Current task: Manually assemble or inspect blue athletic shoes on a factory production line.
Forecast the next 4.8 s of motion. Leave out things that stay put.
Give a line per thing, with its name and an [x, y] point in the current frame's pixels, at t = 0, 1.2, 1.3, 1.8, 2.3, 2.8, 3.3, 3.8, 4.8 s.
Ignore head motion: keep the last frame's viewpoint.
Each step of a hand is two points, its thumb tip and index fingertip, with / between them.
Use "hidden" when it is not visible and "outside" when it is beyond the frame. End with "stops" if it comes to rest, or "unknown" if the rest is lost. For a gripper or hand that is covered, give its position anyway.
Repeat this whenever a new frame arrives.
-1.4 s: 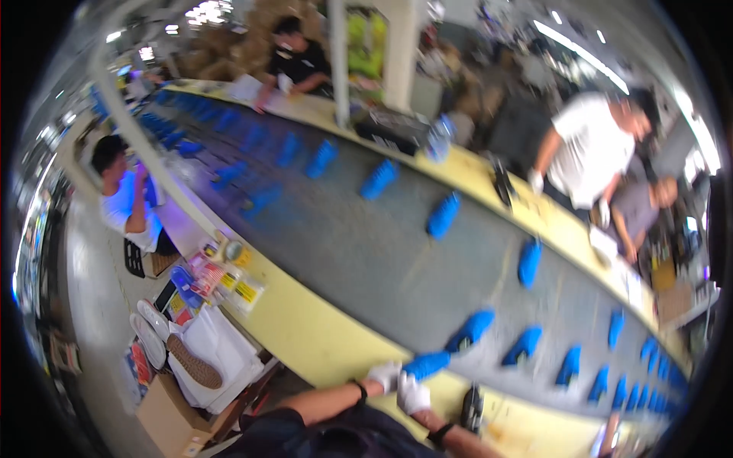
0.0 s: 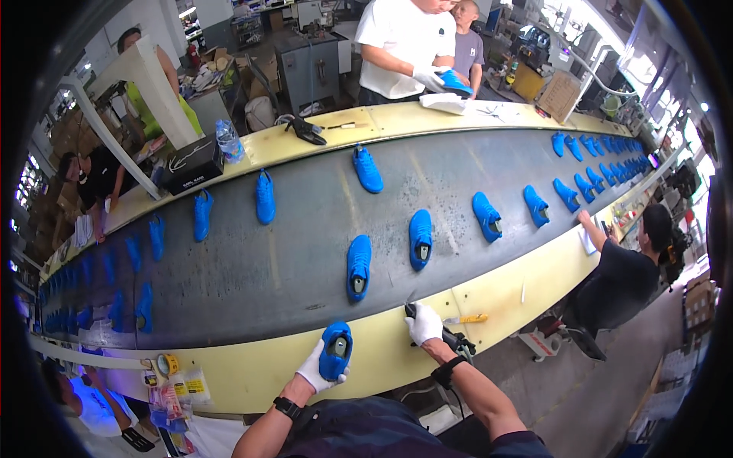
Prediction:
blue athletic shoe: [336, 349] [354, 343] [354, 347] [323, 343] [347, 343] [322, 350] [332, 332] [372, 343] [354, 356]
small black handheld iron: [439, 330] [383, 336] [370, 341] [425, 325] [368, 343] [428, 320] [443, 333] stops
left hand: [317, 339]/[345, 349] [338, 326]/[359, 335] [344, 330]/[362, 338] [306, 334]/[332, 343] [335, 329]/[354, 336] [305, 342]/[335, 350] [301, 341]/[341, 343] [351, 374]/[364, 335] [346, 383]/[346, 356]
right hand: [410, 315]/[416, 305] [375, 349]/[392, 345] [368, 356]/[384, 349] [412, 330]/[426, 326] [364, 360]/[379, 352] [413, 321]/[425, 317] [394, 302]/[390, 290] [395, 294]/[365, 302] [362, 312]/[355, 310]

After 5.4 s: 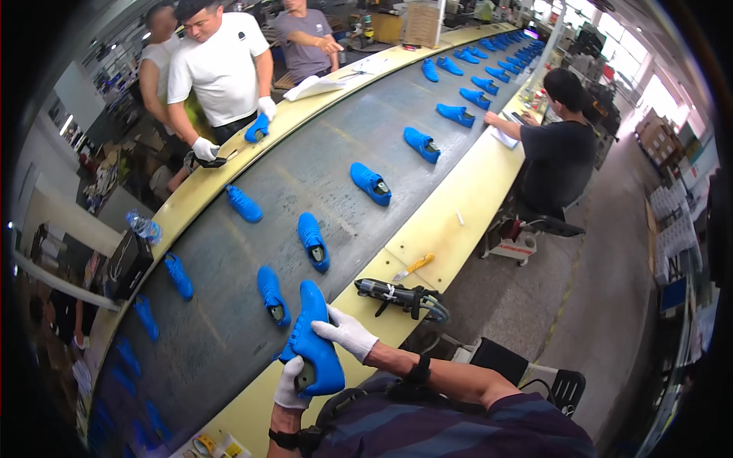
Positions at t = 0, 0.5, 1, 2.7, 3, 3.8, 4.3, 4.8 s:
blue athletic shoe: [313, 340] [290, 336] [290, 343] [296, 360] [300, 365] stops
thin white-handled needle tool: [460, 219] [460, 219] [460, 219] [405, 178] [355, 108] [361, 118] [397, 160] [433, 216]
left hand: [297, 360]/[314, 344] [281, 353]/[297, 335] [289, 365]/[300, 345] [294, 381]/[301, 379] [298, 380]/[309, 381] [303, 378]/[308, 378] [304, 375]/[304, 373] [308, 376]/[311, 376]
right hand: [313, 324]/[311, 308] [312, 328]/[306, 317] [302, 351]/[300, 334] [406, 204]/[409, 212] [364, 127]/[362, 129] [376, 145]/[372, 152] [409, 180]/[405, 184] [443, 226]/[447, 228]

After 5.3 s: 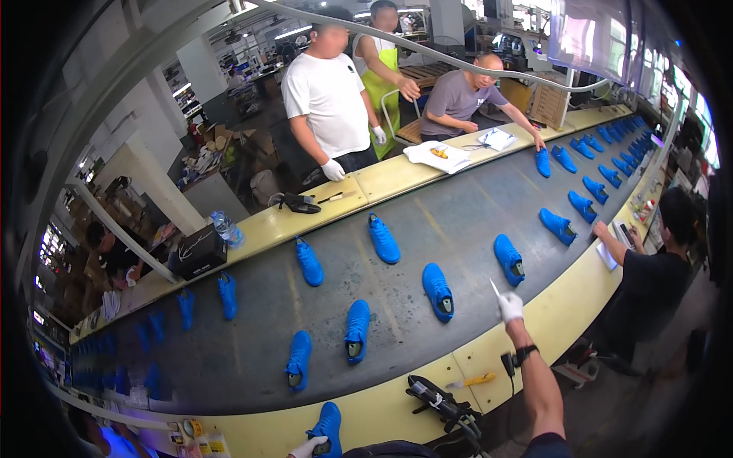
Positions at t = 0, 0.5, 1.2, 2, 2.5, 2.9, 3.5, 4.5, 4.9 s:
blue athletic shoe: [328, 429] [326, 421] [333, 398] [301, 431] [225, 388] [216, 386] stops
blue athletic shoe: [298, 360] [298, 360] [298, 360] [298, 360] [298, 360] [298, 360] [302, 374] [372, 418] [369, 419]
small black handheld iron: [440, 401] [440, 401] [440, 401] [440, 401] [440, 401] [440, 401] [440, 401] [416, 393] [372, 404]
thin white-handled needle tool: [495, 289] [438, 181] hidden hidden hidden hidden hidden hidden hidden
left hand: [323, 440]/[327, 441] [322, 439]/[328, 443] [312, 426]/[317, 428] [305, 430]/[311, 428] [241, 386]/[240, 385] [271, 378]/[252, 367] [307, 382]/[294, 376] [365, 444]/[348, 424] [367, 444]/[350, 424]
right hand: [496, 296]/[494, 301] [442, 175]/[447, 176] [401, 158]/[408, 153] [388, 419]/[387, 415] [393, 437]/[396, 434] [399, 438]/[404, 434] [414, 456]/[418, 451] [408, 401]/[420, 394] [360, 410]/[377, 407]

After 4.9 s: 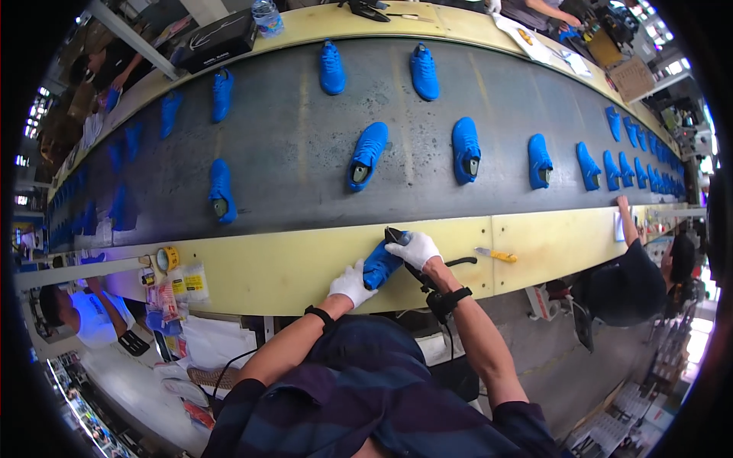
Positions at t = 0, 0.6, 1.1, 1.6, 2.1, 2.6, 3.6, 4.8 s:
blue athletic shoe: [381, 262] [388, 256] [387, 251] [399, 254] [405, 256] [405, 246] [409, 265] [367, 239]
small black handheld iron: [404, 244] [404, 263] [396, 266] [466, 245] [462, 265] stops
left hand: [376, 292]/[360, 263] [377, 283]/[376, 279] [377, 281]/[373, 272] [385, 286]/[378, 253] [397, 279]/[395, 252] [363, 254]/[414, 258] [379, 282]/[409, 253] [369, 282]/[362, 261]
right hand: [389, 248]/[402, 249] [392, 271]/[407, 275] [383, 276]/[397, 280] [448, 238]/[460, 241] [417, 239]/[408, 239] [436, 251]/[434, 235] [432, 286]/[434, 266] [355, 269]/[358, 263]

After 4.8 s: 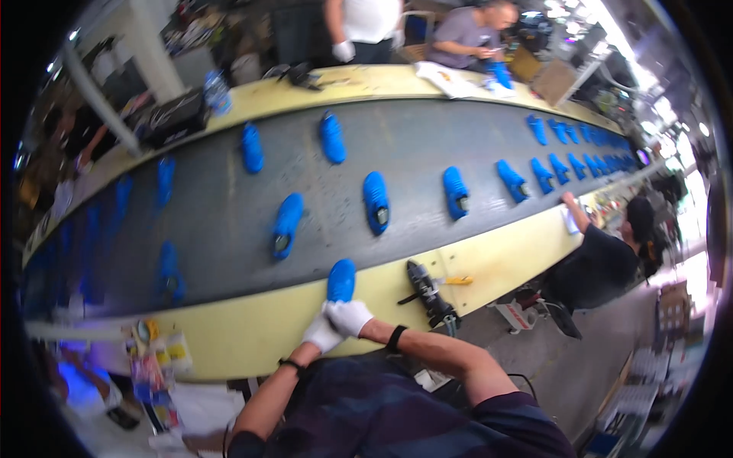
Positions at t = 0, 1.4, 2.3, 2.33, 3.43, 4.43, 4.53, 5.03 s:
blue athletic shoe: [340, 286] [369, 290] [369, 295] [369, 295] [374, 288] [350, 308] [356, 304] [369, 294]
small black handheld iron: [428, 292] [419, 277] [384, 274] [384, 274] [433, 283] [434, 273] [429, 275] [400, 297]
left hand: [349, 325]/[339, 308] [346, 306]/[344, 284] [352, 302]/[349, 288] [352, 302]/[349, 288] [362, 326]/[342, 291] [337, 290]/[361, 303] [342, 285]/[365, 297] [360, 272]/[385, 277]
right hand: [334, 314]/[336, 309] [412, 279]/[423, 275] [373, 283]/[389, 283] [373, 283]/[389, 283] [427, 263]/[438, 254] [427, 270]/[442, 257] [424, 272]/[436, 262] [393, 318]/[409, 304]

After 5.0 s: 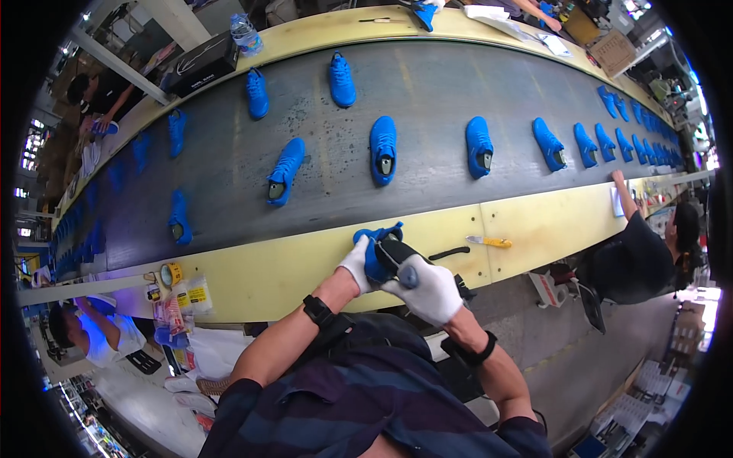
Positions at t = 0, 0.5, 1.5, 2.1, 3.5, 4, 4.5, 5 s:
blue athletic shoe: [377, 252] [374, 254] [373, 259] [378, 259] [235, 208] [218, 186] stops
blue athletic shoe: [285, 172] [285, 172] [285, 172] [285, 172] [285, 172] [279, 166] [345, 210] [405, 241]
small black handheld iron: [400, 262] [420, 253] [377, 256] [377, 264] [476, 237] [482, 240] stops
left hand: [370, 228]/[395, 235] [365, 262]/[357, 250] [354, 278]/[343, 275] [360, 282]/[348, 280] [242, 220]/[234, 213] [280, 188]/[260, 173] [345, 237]/[327, 215] [389, 273]/[372, 258]
right hand: [390, 285]/[409, 271] [408, 263]/[424, 260] [365, 273]/[382, 270] [364, 279]/[381, 276] [477, 225]/[487, 221] [484, 226]/[493, 226] [477, 221]/[487, 222] [397, 255]/[399, 246]

